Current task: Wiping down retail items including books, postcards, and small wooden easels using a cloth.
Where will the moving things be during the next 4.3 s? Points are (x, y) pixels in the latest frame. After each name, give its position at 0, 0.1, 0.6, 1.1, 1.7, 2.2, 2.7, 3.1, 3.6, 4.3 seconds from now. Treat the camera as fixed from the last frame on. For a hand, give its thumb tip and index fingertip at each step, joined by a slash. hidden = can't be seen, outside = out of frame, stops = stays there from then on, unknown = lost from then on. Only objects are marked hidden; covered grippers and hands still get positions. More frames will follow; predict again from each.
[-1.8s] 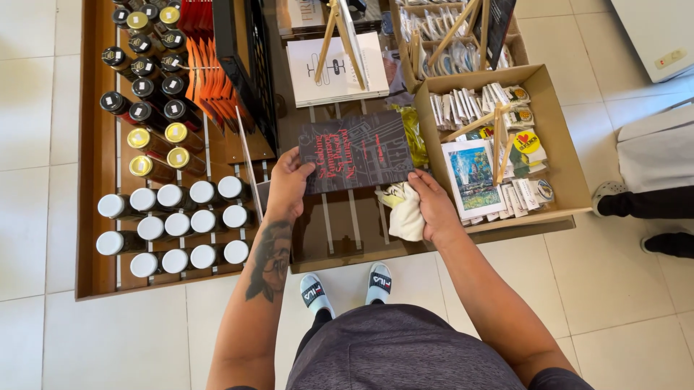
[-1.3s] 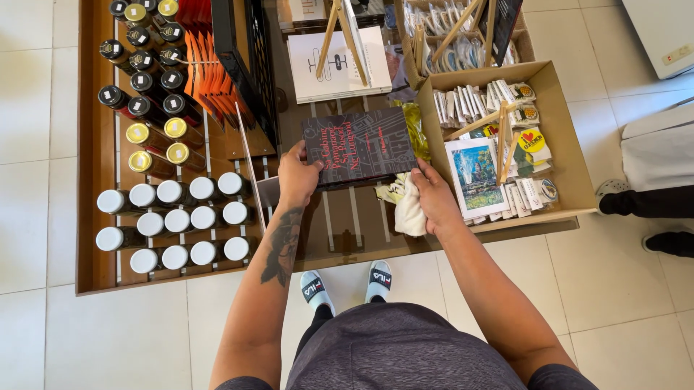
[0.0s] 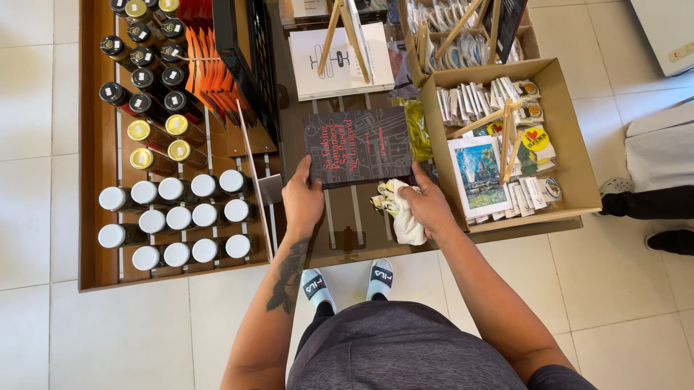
dark book with red title: (358, 146) (357, 146) (352, 150) (346, 151) (351, 151) (354, 149) (352, 148) (353, 147) (339, 147) (355, 147)
white and yellow cloth: (401, 212) (401, 212) (397, 166) (368, 157) (395, 168) (411, 195) (410, 200) (415, 212) (371, 159) (397, 174)
left hand: (318, 181)/(307, 156) (317, 181)/(308, 157) (320, 183)/(306, 162) (324, 185)/(309, 165) (327, 189)/(312, 164) (321, 192)/(316, 174) (323, 191)/(316, 178) (326, 194)/(321, 173) (344, 188)/(349, 172) (332, 193)/(321, 164)
right hand: (400, 190)/(413, 165) (400, 191)/(413, 165) (399, 150)/(402, 131) (373, 145)/(370, 120) (397, 162)/(393, 136) (402, 182)/(400, 161) (403, 177)/(406, 155) (405, 168)/(399, 149) (351, 134)/(338, 108) (394, 155)/(412, 134)

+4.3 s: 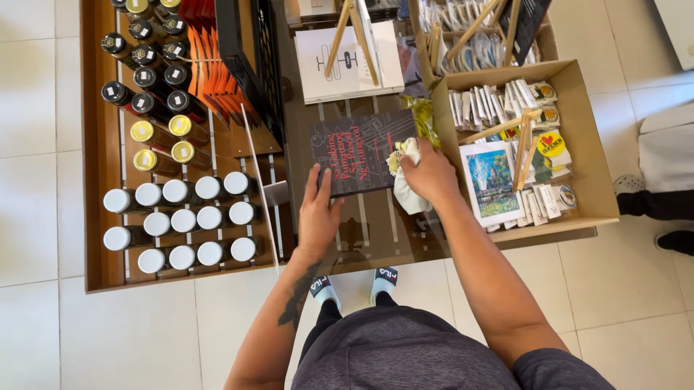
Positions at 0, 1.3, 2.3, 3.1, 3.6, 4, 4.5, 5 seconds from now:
dark book with red title: (363, 153) (356, 164) (362, 145) (376, 138) (366, 147) stops
white and yellow cloth: (407, 179) (388, 163) (393, 159) (344, 169) (381, 184) (488, 100) (526, 37) (536, 28)
dark book with red title and loose white pages: (528, 27) (528, 27) (528, 27) (528, 27) (528, 27) (528, 27) outside outside
wooden book easel: (479, 27) (479, 27) (479, 27) (479, 27) (479, 27) (479, 27) (482, 9) (506, 3)
left hand: (340, 200)/(328, 170) (329, 197)/(314, 178) (331, 190)/(323, 163) (323, 190)/(324, 162) (367, 177)/(366, 148) (446, 97)/(451, 63) (477, 22)/outside (505, 16)/outside
right hand: (404, 159)/(421, 138) (393, 160)/(385, 140) (403, 178)/(392, 155) (346, 183)/(333, 158) (383, 169)/(386, 144) (490, 92)/(501, 54) (528, 15)/outside (538, 11)/outside

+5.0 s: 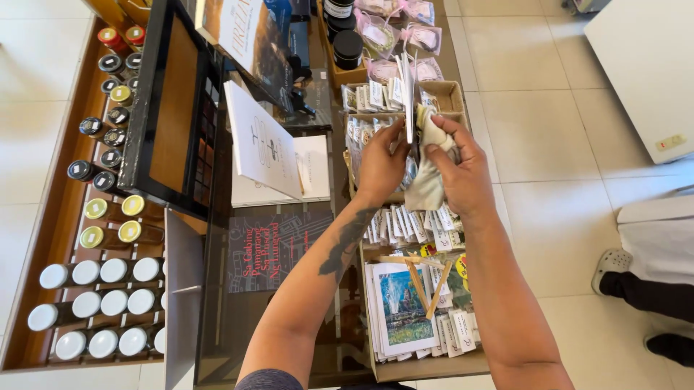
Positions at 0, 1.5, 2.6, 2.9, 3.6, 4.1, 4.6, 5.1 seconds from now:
dark book with red title: (273, 251) (273, 251) (273, 251) (273, 251) (273, 251) (273, 251) (263, 262) (272, 258)
white and yellow cloth: (429, 163) (303, 286) (313, 302) (314, 299) (311, 286) (313, 290) (297, 338) (322, 340)
dark book with red title and loose white pages: (410, 108) (214, 242) (229, 255) (242, 246) (247, 244) (244, 244) (245, 238) (245, 238)
wooden book easel: (399, 135) (195, 265) (208, 275) (224, 266) (228, 264) (225, 265) (217, 270) (217, 270)
left hand: (407, 142)/(403, 118) (229, 248)/(229, 219) (238, 282)/(227, 245) (238, 278)/(233, 253) (235, 273)/(236, 256) (233, 273)/(236, 258) (225, 310)/(207, 272) (229, 303)/(215, 272)
right hand: (429, 147)/(432, 121) (288, 269)/(283, 235) (305, 282)/(296, 251) (296, 313)/(306, 276) (300, 305)/(305, 285) (302, 311)/(307, 288) (299, 359)/(299, 333) (315, 328)/(337, 282)

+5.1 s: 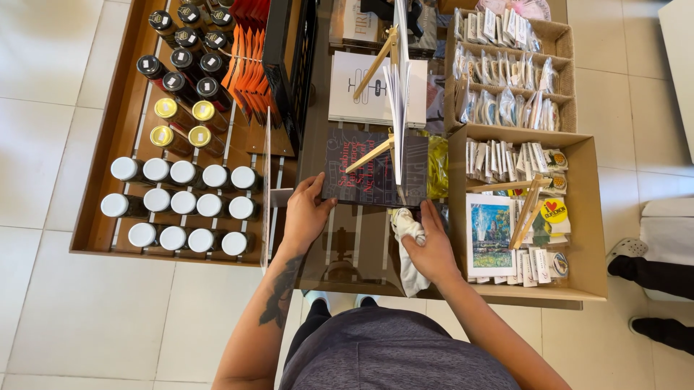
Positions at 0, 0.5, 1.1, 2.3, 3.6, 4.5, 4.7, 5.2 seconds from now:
white and yellow cloth: (409, 247) (409, 248) (406, 247) (316, 239) (473, 262) (549, 248) (544, 277) (394, 288)
small wooden easel: (522, 202) (522, 202) (522, 202) (522, 202) (522, 202) (557, 194) (543, 218) (385, 241)
left hand: (334, 201)/(322, 172) (334, 203)/(323, 174) (326, 206)/(321, 171) (307, 209)/(309, 188) (448, 230)/(457, 215) (537, 190)/(543, 177) (522, 218)/(526, 201) (355, 250)/(359, 237)
right hand: (405, 235)/(427, 200) (405, 237)/(426, 202) (404, 236)/(422, 202) (328, 271)/(305, 255) (479, 257)/(467, 234) (551, 215)/(556, 203) (541, 245)/(543, 230) (384, 269)/(386, 253)

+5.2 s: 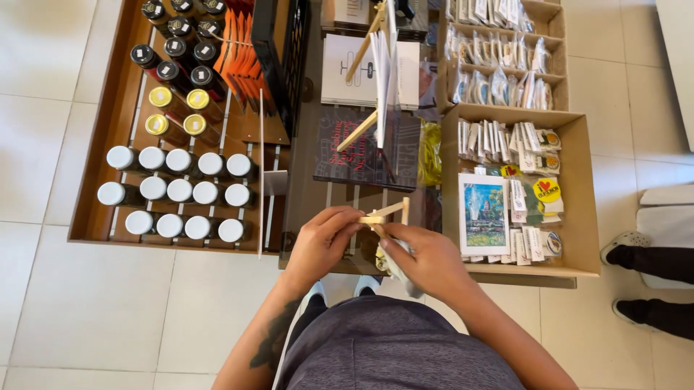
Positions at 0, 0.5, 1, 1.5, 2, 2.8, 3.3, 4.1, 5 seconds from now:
white and yellow cloth: (395, 263) (382, 258) (405, 225) (411, 242) (414, 251) (525, 193) (523, 227) (541, 233) (527, 162)
small wooden easel: (385, 218) (370, 210) (367, 211) (372, 213) stops
postcards with blue painting: (484, 214) (484, 214) (484, 214) (484, 214) (484, 214) (484, 214) (484, 214) (518, 198) (473, 212)
left hand: (356, 225)/(359, 213) (342, 218)/(345, 205) (336, 216)/(338, 200) (334, 220)/(337, 201) (336, 224)/(337, 207) (419, 250)/(424, 236) (486, 216)/(461, 198) (502, 205)/(492, 193) (460, 214)/(465, 197)
right hand: (384, 244)/(386, 231) (371, 235)/(374, 218) (399, 222)/(406, 201) (409, 237)/(408, 212) (411, 247)/(405, 221) (566, 172)/(541, 158) (512, 206)/(516, 196) (529, 209)/(524, 196) (518, 165)/(523, 141)

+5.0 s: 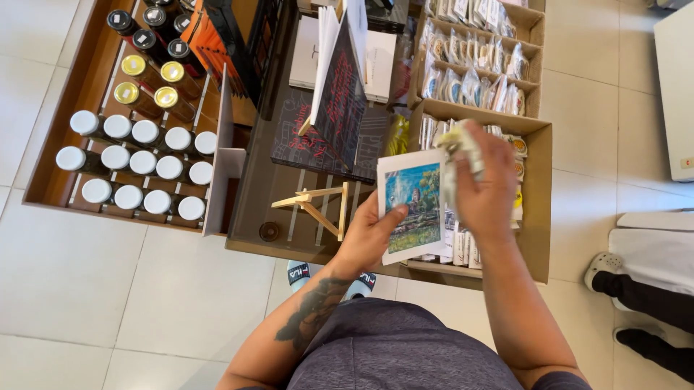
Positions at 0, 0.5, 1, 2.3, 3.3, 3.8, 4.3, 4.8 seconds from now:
white and yellow cloth: (461, 157) (473, 170) (461, 164) (375, 206) (372, 205) (388, 203) (489, 201) (469, 248)
postcards with blue painting: (412, 206) (410, 201) (406, 198) (320, 199) (314, 196) (318, 196) stops
left hand: (403, 208)/(411, 191) (402, 203)/(409, 184) (396, 203)/(398, 187) (309, 236)/(303, 229) (309, 234)/(297, 224) (321, 241)/(306, 232) (393, 243)/(395, 232) (431, 213)/(410, 182)
right hand: (454, 160)/(458, 135) (460, 157)/(463, 131) (443, 173)/(437, 149) (351, 191)/(331, 167) (348, 195)/(329, 166) (369, 192)/(365, 167) (479, 175)/(479, 158) (461, 224)/(454, 215)

